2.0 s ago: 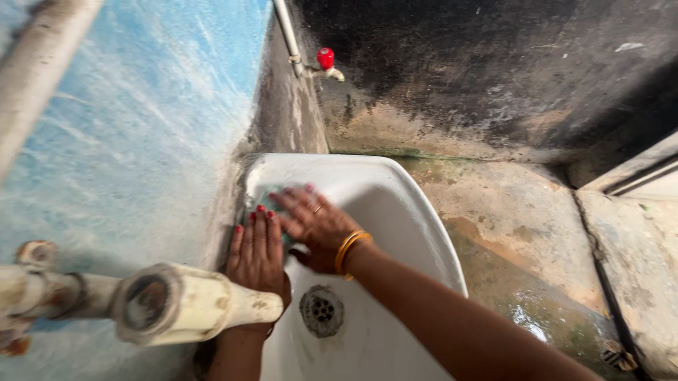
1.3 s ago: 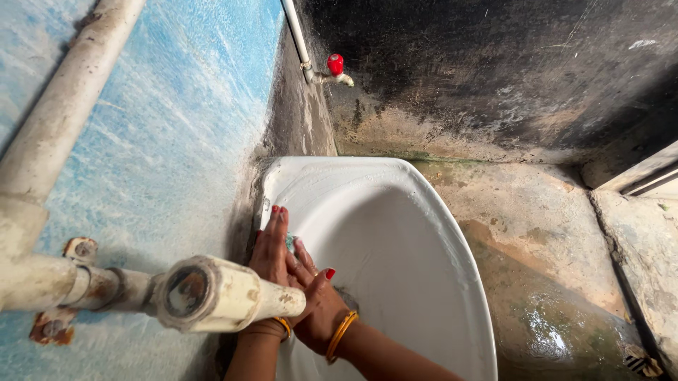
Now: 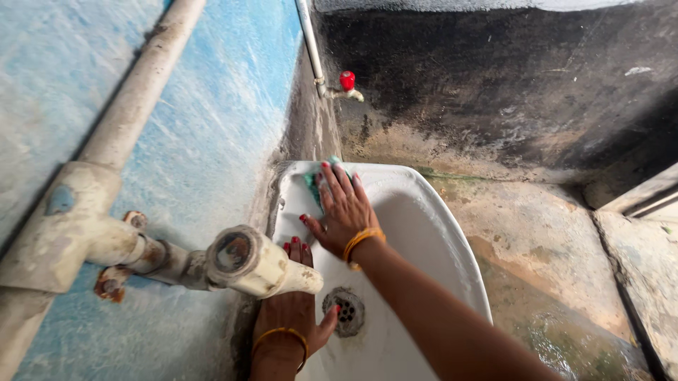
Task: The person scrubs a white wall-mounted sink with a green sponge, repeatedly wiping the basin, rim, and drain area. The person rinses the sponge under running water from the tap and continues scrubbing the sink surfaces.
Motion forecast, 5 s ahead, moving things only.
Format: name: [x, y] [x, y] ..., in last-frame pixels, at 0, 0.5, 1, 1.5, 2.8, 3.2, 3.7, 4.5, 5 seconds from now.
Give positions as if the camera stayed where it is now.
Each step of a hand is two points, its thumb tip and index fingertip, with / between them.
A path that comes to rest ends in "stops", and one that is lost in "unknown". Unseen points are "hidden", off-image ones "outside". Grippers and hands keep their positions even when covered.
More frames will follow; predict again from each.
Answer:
green sponge: [319, 180] [295, 181] [408, 192] [339, 180] [317, 222] [357, 202] [316, 251] [318, 248] [321, 268]
left hand: [334, 309]/[303, 248] [322, 274]/[299, 226] [330, 278]/[301, 224] [330, 277]/[303, 219] [347, 262]/[291, 209] [342, 262]/[297, 211] [344, 261]/[303, 213] [345, 265]/[311, 220] [344, 260]/[309, 219]
right hand: [301, 221]/[313, 178] [300, 213]/[295, 181] [372, 219]/[407, 182] [327, 221]/[337, 176] [299, 265]/[303, 228] [335, 220]/[370, 197] [333, 265]/[311, 266] [318, 260]/[316, 240] [294, 297]/[298, 278]

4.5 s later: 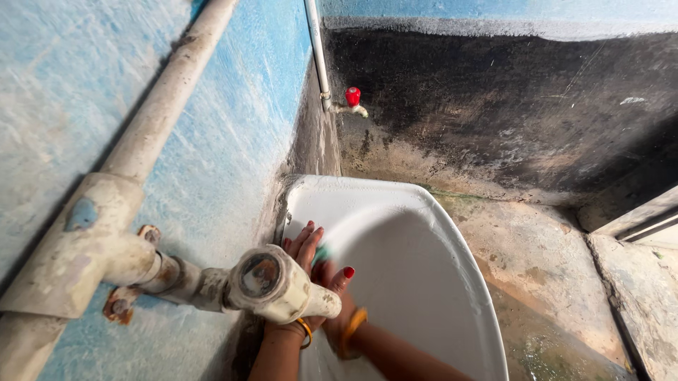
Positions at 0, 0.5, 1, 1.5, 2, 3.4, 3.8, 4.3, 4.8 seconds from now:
green sponge: [321, 256] [323, 276] [329, 275] [312, 247] [302, 290] [375, 367] [346, 352] [389, 315] [393, 267]
left hand: [351, 275]/[318, 228] [350, 270]/[316, 226] [351, 271]/[321, 230] [340, 308]/[312, 261] [333, 352]/[299, 310] outside/[327, 363] outside/[327, 351] outside/[319, 345] outside/[340, 334]
right hand: [321, 268]/[318, 248] [296, 305]/[299, 286] [311, 308]/[313, 303] [316, 264]/[298, 258] [288, 333]/[285, 323] outside/[365, 358] outside/[315, 364] [376, 365]/[358, 314] [392, 326]/[378, 275]

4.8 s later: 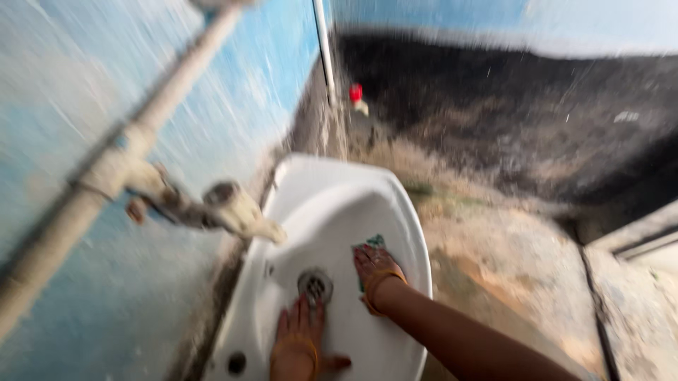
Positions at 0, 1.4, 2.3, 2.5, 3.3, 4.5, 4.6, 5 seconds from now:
green sponge: [371, 250] [388, 270] [371, 239] [375, 267] [399, 232] [299, 170] [292, 173] [344, 154]
left hand: [348, 364]/[315, 297] [388, 325]/[344, 249] [387, 331]/[346, 252] [385, 333]/[342, 253] [317, 249]/[327, 211] [295, 241]/[274, 194] [294, 240]/[273, 194] [318, 215]/[295, 172]
right hand: [363, 300]/[357, 256] [398, 306]/[391, 291] [392, 268]/[366, 254] [393, 279]/[363, 264] [395, 267]/[394, 244] [283, 198]/[285, 168] [282, 195]/[281, 165] [331, 177]/[340, 146]

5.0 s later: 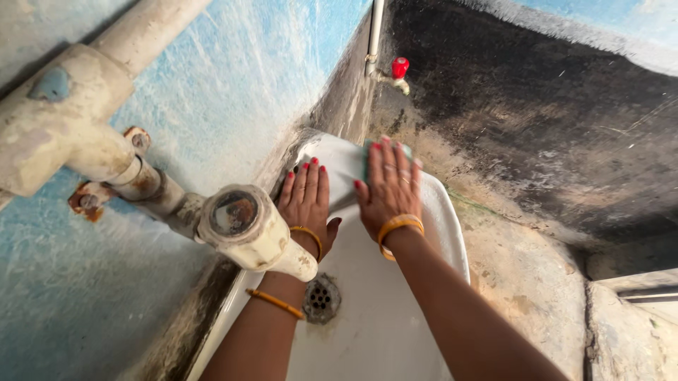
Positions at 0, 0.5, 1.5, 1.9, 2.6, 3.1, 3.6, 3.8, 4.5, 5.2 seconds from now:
green sponge: [381, 157] [335, 149] [370, 163] [431, 222] [446, 250] [440, 302] [432, 377] [417, 379] outside outside
left hand: [334, 220]/[319, 165] [343, 217]/[327, 159] [345, 217]/[352, 163] [384, 243]/[419, 213] [425, 248]/[446, 227] [423, 320]/[450, 295] [407, 375]/[436, 342] [391, 352]/[407, 335] [371, 341]/[386, 331] [378, 361]/[362, 355]
right hand: [360, 181]/[378, 145] [342, 160]/[350, 141] [372, 170]/[381, 148] [422, 236]/[452, 207] [437, 257]/[453, 245] [429, 326]/[448, 317] outside/[459, 362] outside outside/[388, 353] outside

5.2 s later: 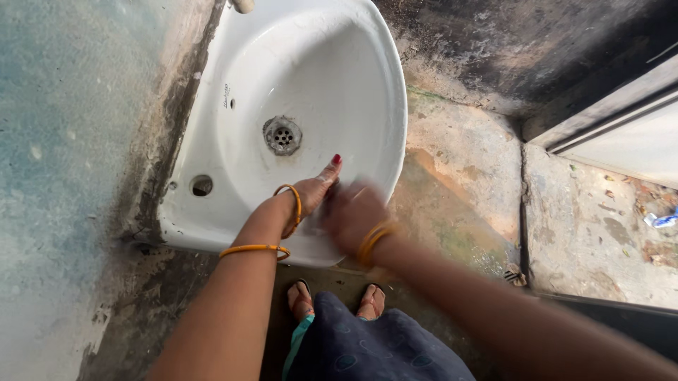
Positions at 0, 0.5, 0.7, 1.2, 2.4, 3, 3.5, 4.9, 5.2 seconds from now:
green sponge: [345, 192] [347, 197] [343, 204] [334, 225] [232, 190] [206, 217] [184, 241] [202, 239] [271, 252]
left hand: [340, 159]/[332, 183] [336, 171]/[321, 197] [334, 170]/[320, 194] [334, 173]/[314, 189] [230, 159]/[235, 162] [249, 202]/[249, 190] [268, 200]/[258, 192] [275, 212]/[260, 224] [273, 205]/[264, 216]
right hand: [332, 217]/[340, 217] [339, 209]/[340, 192] [314, 246]/[322, 249] [331, 246]/[327, 215] [152, 267]/[187, 188] [161, 298]/[181, 233] [183, 297]/[155, 279] [203, 284]/[160, 267] [281, 278]/[262, 244]

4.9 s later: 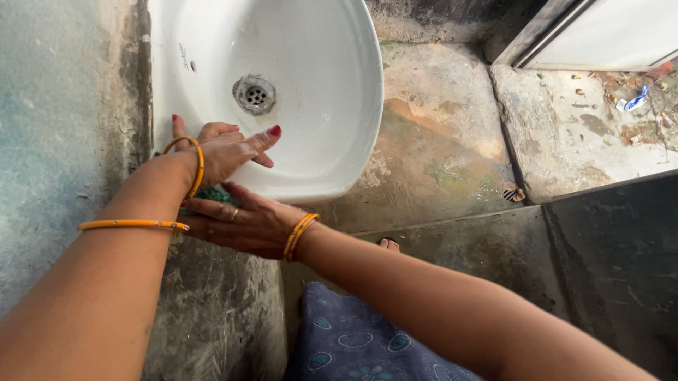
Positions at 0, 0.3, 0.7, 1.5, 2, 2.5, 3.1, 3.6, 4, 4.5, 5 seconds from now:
green sponge: [216, 197] [291, 186] [232, 159] [225, 170] hidden hidden [182, 122] [177, 106] [168, 87] [157, 65] hidden
left hand: [284, 144]/[270, 171] [281, 137]/[272, 163] [201, 83]/[244, 102] [193, 113]/[187, 83] [213, 99]/[201, 68] [200, 96]/[180, 68] [220, 111]/[168, 53] [217, 105]/[149, 41] [218, 101]/[145, 39] [224, 104]/[155, 38] [225, 109]/[168, 55]
right hand: [230, 243]/[182, 231] [308, 210]/[280, 180] [226, 166]/[239, 136] [226, 222]/[199, 185] [188, 170]/[166, 129] [175, 173]/[158, 108] [182, 141]/[176, 86] [169, 135]/[158, 83] [170, 135]/[159, 80] [173, 111]/[166, 58] [179, 33]/outside

